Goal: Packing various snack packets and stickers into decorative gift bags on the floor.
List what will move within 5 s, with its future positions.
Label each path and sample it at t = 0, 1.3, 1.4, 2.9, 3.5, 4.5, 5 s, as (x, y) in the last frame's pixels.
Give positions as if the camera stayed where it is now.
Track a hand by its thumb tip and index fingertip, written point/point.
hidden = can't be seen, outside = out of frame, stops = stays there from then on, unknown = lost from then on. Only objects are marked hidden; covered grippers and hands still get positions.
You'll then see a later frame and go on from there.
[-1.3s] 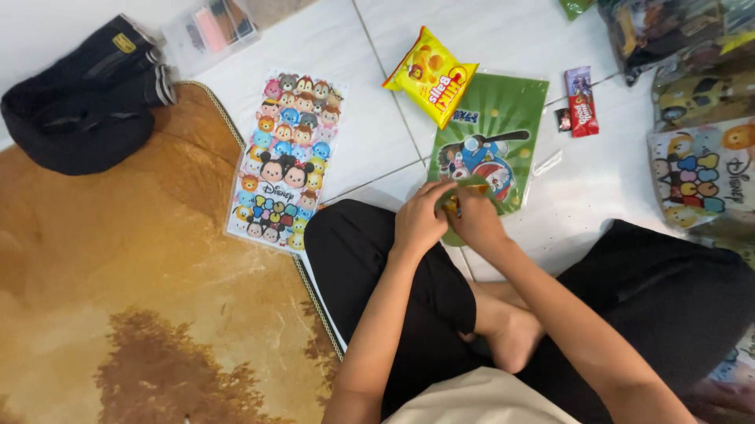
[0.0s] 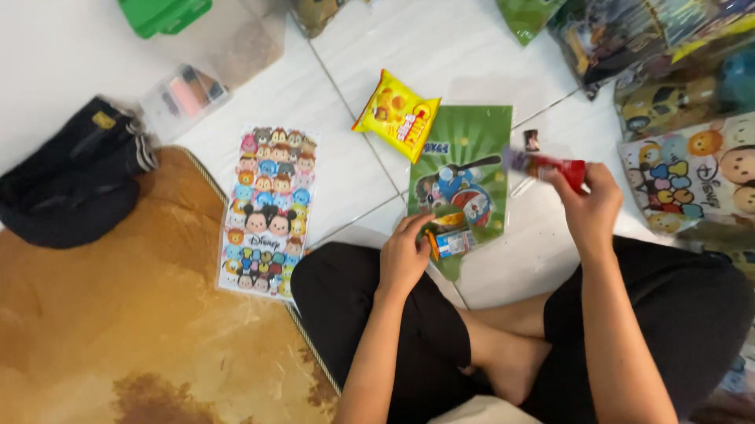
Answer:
green Doraemon gift bag: (460, 179) (458, 189) (458, 187) (458, 181) (459, 181) (476, 180) (479, 181)
yellow Chiki Balls snack packet: (398, 115) (398, 115) (398, 115) (395, 117) (410, 126) (453, 252) (461, 260)
red and purple snack bar: (545, 167) (449, 227) (449, 227) (449, 227) (449, 227) hidden hidden
left hand: (426, 241)/(435, 216) (426, 245)/(435, 220) (427, 245)/(436, 219) (387, 115)/(361, 140) (401, 138)/(377, 135) (419, 256)/(420, 234) (456, 263)/(457, 237)
right hand: (552, 173)/(575, 177) (524, 160)/(523, 136) (535, 161)/(526, 148) (494, 254)/(475, 225) (486, 247)/(468, 224) (495, 254)/(482, 225) (487, 258)/(471, 228)

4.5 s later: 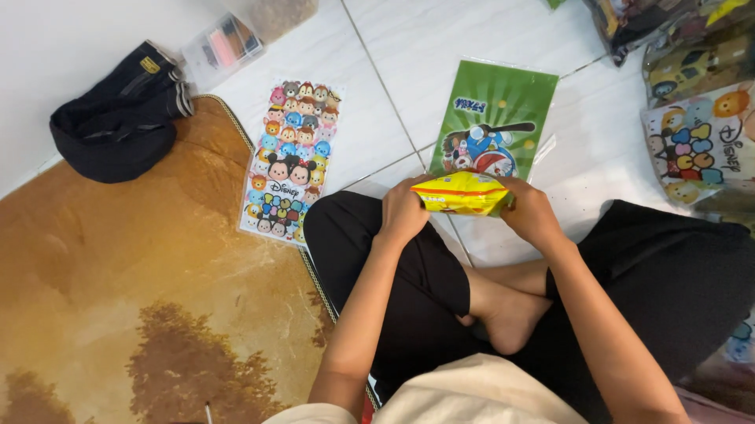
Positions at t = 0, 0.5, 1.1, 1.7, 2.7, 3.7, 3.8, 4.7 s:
green Doraemon gift bag: (493, 130) (496, 128) (495, 129) (481, 130) (535, 128) (637, 11) outside (754, 41)
yellow Chiki Balls snack packet: (464, 194) (472, 199) (481, 187) (506, 162) hidden hidden hidden hidden
left hand: (431, 201)/(434, 179) (466, 209)/(469, 183) (431, 190)/(436, 181) (429, 160)/(427, 140) (455, 97)/(450, 62) (344, 167)/(347, 159) (339, 165)/(344, 156) (370, 164)/(382, 182)
right hand: (506, 207)/(495, 178) (497, 206)/(484, 175) (507, 204)/(510, 189) (535, 171)/(534, 155) (687, 81)/(660, 38) (612, 48)/(628, 49) (668, 17)/(680, 20) (641, 132)/(676, 97)

